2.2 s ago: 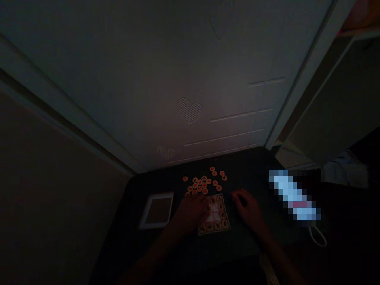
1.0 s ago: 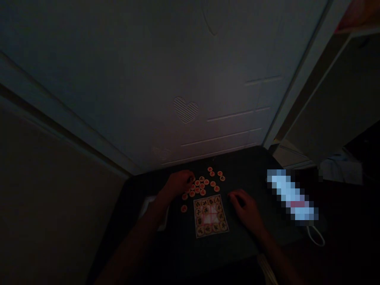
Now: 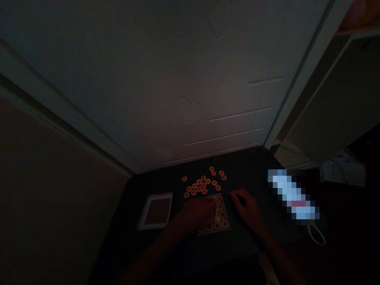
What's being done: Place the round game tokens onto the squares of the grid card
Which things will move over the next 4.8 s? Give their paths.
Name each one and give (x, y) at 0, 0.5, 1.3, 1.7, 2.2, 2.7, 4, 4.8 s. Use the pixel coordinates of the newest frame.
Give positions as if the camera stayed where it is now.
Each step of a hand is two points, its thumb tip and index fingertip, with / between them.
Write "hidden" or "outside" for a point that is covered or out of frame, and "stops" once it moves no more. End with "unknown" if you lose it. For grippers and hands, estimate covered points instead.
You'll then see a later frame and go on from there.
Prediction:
left hand: (213, 219)/(213, 215) (213, 220)/(216, 217) (213, 221)/(216, 218) (207, 193)/(208, 191) (204, 179)/(204, 177) (205, 178)/(204, 176) (209, 224)/(208, 220) (211, 222)/(209, 218)
right hand: (233, 195)/(230, 196) (233, 195)/(229, 196) (233, 195)/(230, 196) (233, 195)/(230, 196) (233, 195)/(230, 196) (233, 195)/(230, 195) (224, 182)/(222, 180) (224, 182)/(222, 180)

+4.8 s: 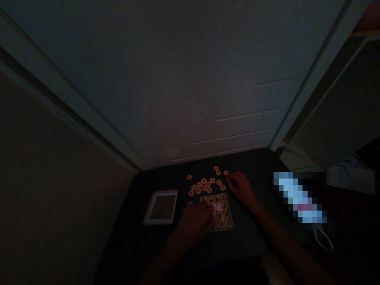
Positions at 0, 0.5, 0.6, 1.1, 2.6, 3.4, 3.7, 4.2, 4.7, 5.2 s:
round token with dark marking: (229, 178) (228, 178) (229, 178) (228, 178) (228, 179) (226, 188) (221, 205) (218, 207) stops
left hand: (215, 221)/(213, 216) (215, 221)/(213, 216) (214, 220)/(213, 216) (213, 220)/(216, 220) (214, 219)/(216, 216) (201, 219)/(202, 213) (205, 225)/(208, 214) (209, 229)/(214, 218) (210, 230)/(213, 216) (209, 229)/(212, 215)
right hand: (229, 181)/(227, 180) (229, 182)/(227, 180) (229, 182)/(227, 180) (229, 182)/(227, 180) (230, 182)/(227, 180) (228, 192)/(227, 188) (225, 208)/(222, 204) (221, 212)/(217, 209) stops

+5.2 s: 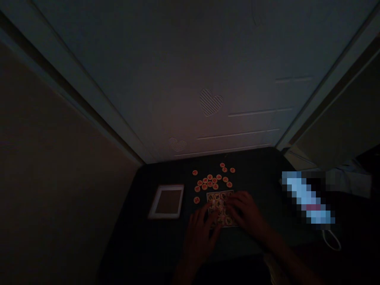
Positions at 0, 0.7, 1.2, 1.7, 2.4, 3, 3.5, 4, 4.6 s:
left hand: (217, 225)/(220, 211) (217, 225)/(221, 213) (216, 225)/(221, 212) (216, 225)/(221, 212) (217, 226)/(223, 213) (208, 219)/(211, 206) (219, 213)/(222, 201) stops
right hand: (231, 209)/(226, 204) (238, 206)/(234, 200) (232, 206)/(225, 197) (231, 204)/(225, 197) (230, 207)/(223, 198) (238, 207)/(232, 198) (233, 207)/(229, 196) (231, 209)/(225, 195) (229, 210)/(223, 196)

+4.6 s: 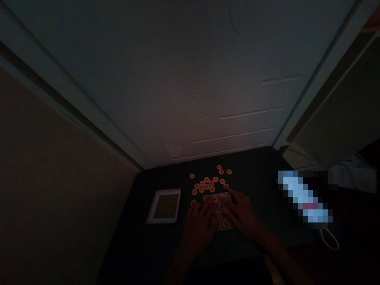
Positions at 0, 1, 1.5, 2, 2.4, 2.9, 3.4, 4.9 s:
left hand: (215, 219)/(220, 205) (211, 223)/(218, 215) (211, 224)/(218, 217) (210, 224)/(218, 217) (208, 231)/(217, 225) (207, 232)/(218, 224) (205, 231)/(214, 226) (200, 222)/(205, 219)
right hand: (226, 212)/(219, 199) (229, 217)/(223, 204) (229, 218)/(223, 204) (229, 216)/(223, 201) (230, 214)/(223, 201) (230, 214)/(223, 200) (229, 219)/(223, 203) (234, 208)/(228, 199)

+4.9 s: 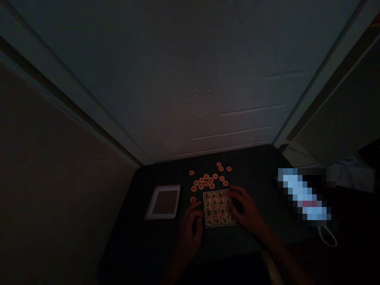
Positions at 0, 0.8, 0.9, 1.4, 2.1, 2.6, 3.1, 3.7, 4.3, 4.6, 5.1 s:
round token with red marking: (193, 200) (193, 200) (193, 200) (193, 200) (193, 200) (194, 199) (200, 197) (217, 202) (228, 203) stops
left hand: (199, 218)/(204, 216) (203, 219)/(207, 210) (203, 219)/(207, 210) (197, 214)/(198, 206) (195, 204)/(195, 200) (194, 203)/(195, 199) (201, 200)/(200, 193) (218, 203)/(217, 202) (228, 202)/(226, 201) stops

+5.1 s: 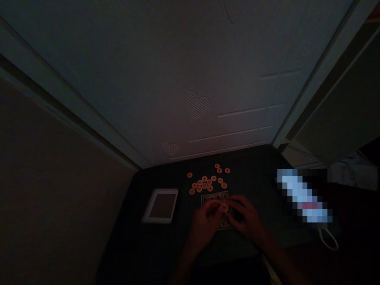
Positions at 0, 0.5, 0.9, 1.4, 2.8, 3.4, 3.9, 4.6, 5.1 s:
round token with red marking: (225, 207) (199, 201) (203, 200) stops
left hand: (224, 208)/(225, 205) (202, 200)/(198, 200) (204, 201)/(204, 199) (204, 199)/(205, 198) (207, 201)/(205, 196) (207, 201)/(205, 197) (207, 201)/(204, 197) (207, 202)/(203, 197) (199, 210)/(199, 204)
right hand: (228, 215)/(224, 204) (230, 211)/(226, 200) (230, 209)/(226, 201) (231, 208)/(226, 201) (231, 207)/(227, 201) (231, 206)/(227, 201) (231, 206)/(227, 201) (231, 206)/(227, 201) (233, 200)/(230, 196)

